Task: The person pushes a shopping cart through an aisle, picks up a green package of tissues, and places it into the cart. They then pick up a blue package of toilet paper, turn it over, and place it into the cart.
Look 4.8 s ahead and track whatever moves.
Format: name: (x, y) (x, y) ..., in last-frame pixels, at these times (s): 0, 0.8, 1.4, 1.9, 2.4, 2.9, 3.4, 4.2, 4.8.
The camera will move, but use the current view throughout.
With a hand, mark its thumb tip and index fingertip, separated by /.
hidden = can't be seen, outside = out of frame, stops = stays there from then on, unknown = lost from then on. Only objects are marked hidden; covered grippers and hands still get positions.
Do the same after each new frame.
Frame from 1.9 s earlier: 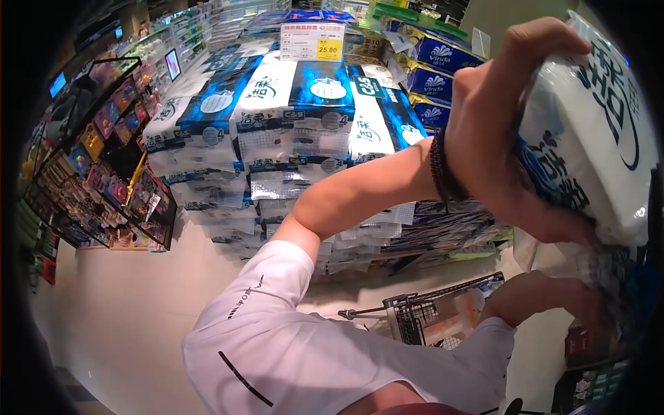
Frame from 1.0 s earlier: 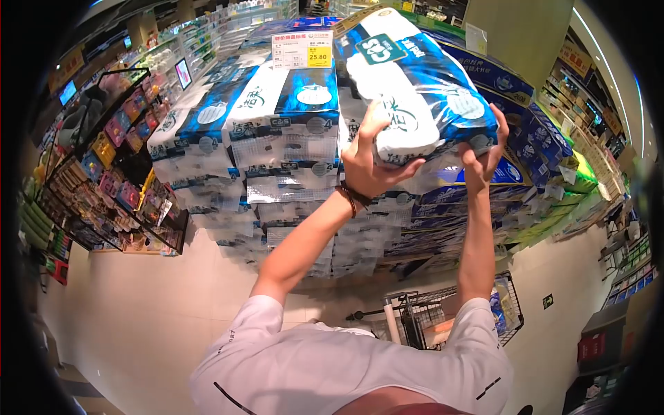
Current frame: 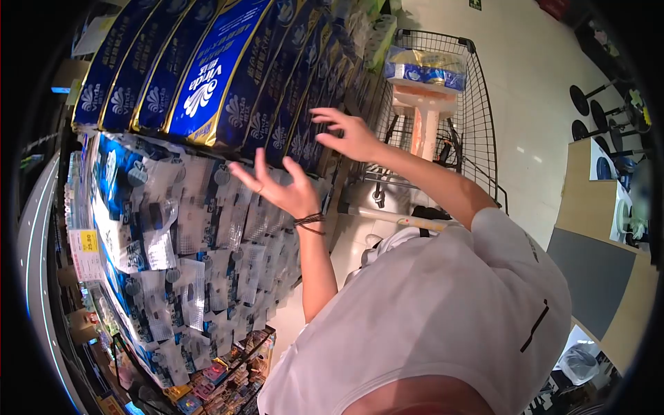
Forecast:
blue and gold Vinda toilet paper pack: (425, 71) (412, 64) (405, 64) (406, 73) (404, 43) (312, 24) (233, 57) (201, 58) (201, 58)
wire shopping cart: (436, 130) (436, 130) (436, 130) (436, 130) (436, 130) (436, 130) (436, 130) (436, 130) (400, 116)
left hand: (284, 159)/(262, 149) (408, 73)/(370, 68) (406, 72)/(374, 66) (402, 84)/(369, 77) (396, 50)/(356, 36) (283, 181)/(202, 127) (227, 143)/(199, 133) (270, 152)/(230, 147) (343, 188)/(335, 179)
right hand: (321, 137)/(314, 110) (438, 68)/(437, 68) (435, 70)/(434, 69) (431, 78)/(436, 73) (435, 48)/(455, 33) (345, 145)/(405, 31) (259, 136)/(292, 51) (227, 137)/(216, 101) (434, 140)/(434, 127)

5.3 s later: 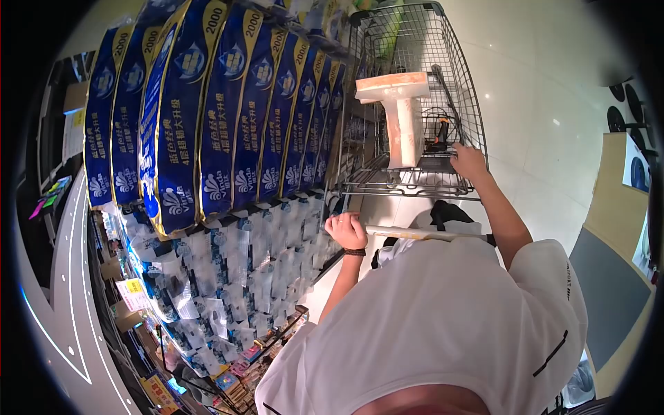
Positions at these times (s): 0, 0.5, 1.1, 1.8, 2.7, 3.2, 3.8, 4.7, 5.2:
wire shopping cart: (410, 119) (427, 90) (423, 29) outside outside outside outside hidden hidden
left hand: (354, 218)/(357, 216) (366, 173)/(364, 159) (392, 89)/(378, 73) (397, 35)/(386, 35) outside outside outside outside outside
right hand: (453, 157)/(455, 145) (443, 135)/(446, 127) (443, 97)/(456, 94) (441, 40)/(457, 41) outside outside outside unknown

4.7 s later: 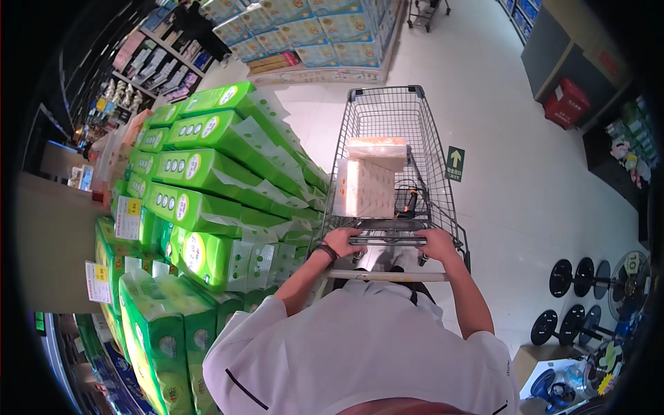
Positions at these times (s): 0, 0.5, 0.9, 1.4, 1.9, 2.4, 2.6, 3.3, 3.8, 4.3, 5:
orange Weijia tissue pack: (365, 189) (365, 189) (365, 189) (365, 189) (365, 189) (274, 89) (270, 102) (244, 109) (217, 106) (185, 89) (183, 92)
wire shopping cart: (389, 171) (378, 139) (350, 104) (320, 85) (294, 80) (277, 82) (268, 84) (242, 93) (226, 100) (213, 104) (172, 119)
left hand: (364, 248)/(360, 231) (368, 201)/(366, 194) (358, 154)/(356, 148) (339, 112)/(336, 109) (310, 92)/(305, 92) (280, 92)/(268, 102) (280, 102)/(270, 119) (251, 104)/(244, 118) (223, 99)/(215, 112) (193, 83)/(180, 92) (191, 86)/(181, 86)
right hand: (416, 248)/(417, 236) (434, 186)/(421, 180) (413, 123)/(402, 121) (377, 78)/(370, 79) (339, 62)/(333, 64) (314, 58)/(310, 61) (305, 57)/(301, 61) (270, 64)/(267, 68) (249, 70)/(246, 74) (228, 76)/(224, 81) (182, 85)/(188, 86)

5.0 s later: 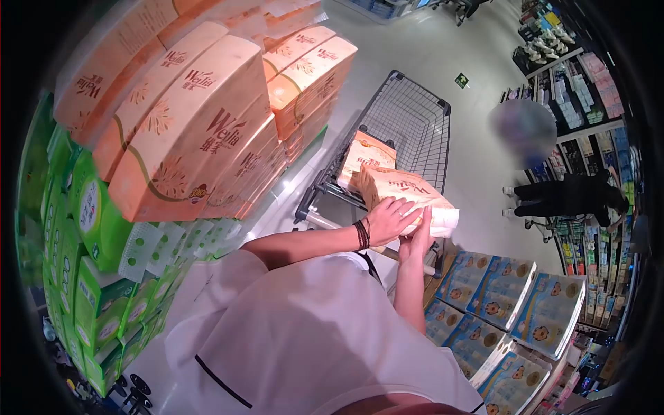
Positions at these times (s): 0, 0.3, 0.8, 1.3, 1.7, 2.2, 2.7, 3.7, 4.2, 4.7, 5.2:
orange Weijia tissue pack: (408, 197) (415, 165) (428, 131) (408, 84) outside (281, 34) stops
orange Weijia tissue pack: (367, 159) (367, 159) (367, 159) (367, 159) (367, 159) (367, 159) (388, 112) (424, 101) (428, 94) (326, 24) (314, 33)
wire shopping cart: (392, 154) (392, 154) (392, 154) (392, 154) (392, 154) (392, 154) (423, 71) (427, 85) (424, 78) stops
left hand: (401, 229)/(421, 207) (414, 215)/(430, 202) (398, 179)/(392, 148) (375, 124)/(331, 107) (299, 27)/(254, 22) (358, 77)/(335, 59) (396, 125)/(393, 127) (379, 138)/(376, 125) (402, 104)/(372, 77) (326, 30)/(276, 2) (318, 58)/(325, 27)
right hand: (429, 205)/(430, 208) (439, 180)/(448, 186) (461, 147)/(465, 143) (462, 92)/(449, 74) outside (371, 36)/(371, 27) (408, 114)/(411, 127) (444, 101)/(442, 88) (483, 75)/(477, 56) outside (380, 15)/outside

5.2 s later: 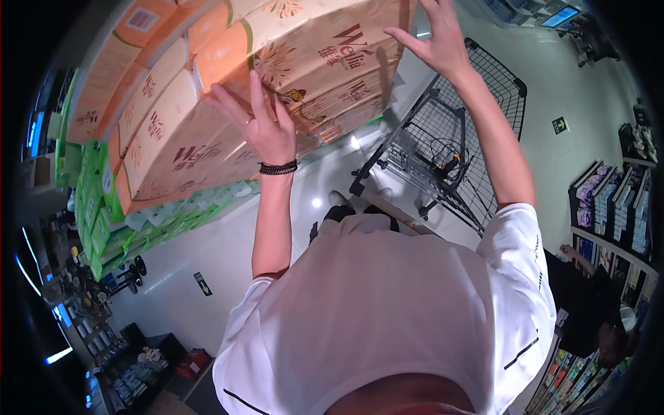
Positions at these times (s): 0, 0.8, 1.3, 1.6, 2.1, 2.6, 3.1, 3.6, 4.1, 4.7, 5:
orange Weijia tissue pack: (306, 47) (340, 28) (340, 28) (340, 28) (340, 28) (340, 28) (340, 28) (340, 28) (340, 28) hidden hidden
wire shopping cart: (451, 140) (486, 135) (484, 105) (486, 84) (496, 60) (498, 15) outside outside outside outside outside
left hand: (277, 98)/(266, 70) (401, 154)/(395, 160) (359, 102)/(344, 119) (359, 103)/(344, 118) (420, 58)/(422, 64) (437, 18)/(427, 16) outside outside outside outside outside
right hand: (390, 33)/outside (476, 175)/(472, 186) (491, 141)/(487, 150) (501, 124)/(496, 134) (513, 94)/(507, 103) (503, 52)/(501, 62) (496, 17)/(497, 29) outside/(491, 5) outside outside outside

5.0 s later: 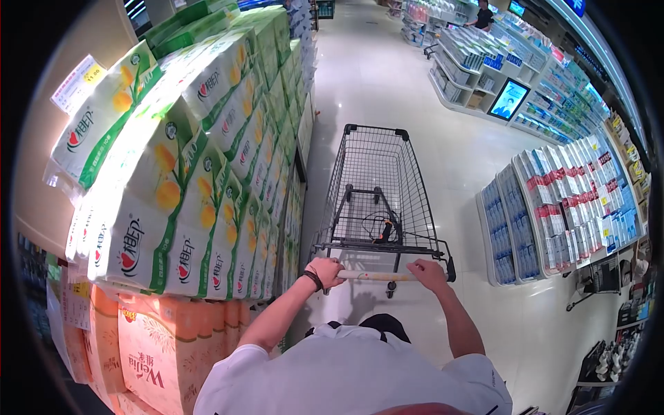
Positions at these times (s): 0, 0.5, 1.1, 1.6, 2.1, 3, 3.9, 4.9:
wire shopping cart: (376, 199) (382, 172) (383, 135) (376, 97) (379, 77) (381, 55) (372, 38) (359, 29)
left hand: (345, 281)/(338, 273) (341, 256)/(336, 252) (342, 202)/(336, 201) (348, 144)/(342, 144) (358, 112)/(353, 113) (361, 78)/(356, 80) (359, 52)/(356, 54) (361, 44)/(358, 46)
right hand: (409, 266)/(414, 268) (424, 260)/(427, 259) (418, 207)/(422, 207) (413, 149)/(418, 150) (415, 118)/(419, 120) (407, 83)/(410, 84) (398, 60)/(400, 60) (391, 43)/(392, 43)

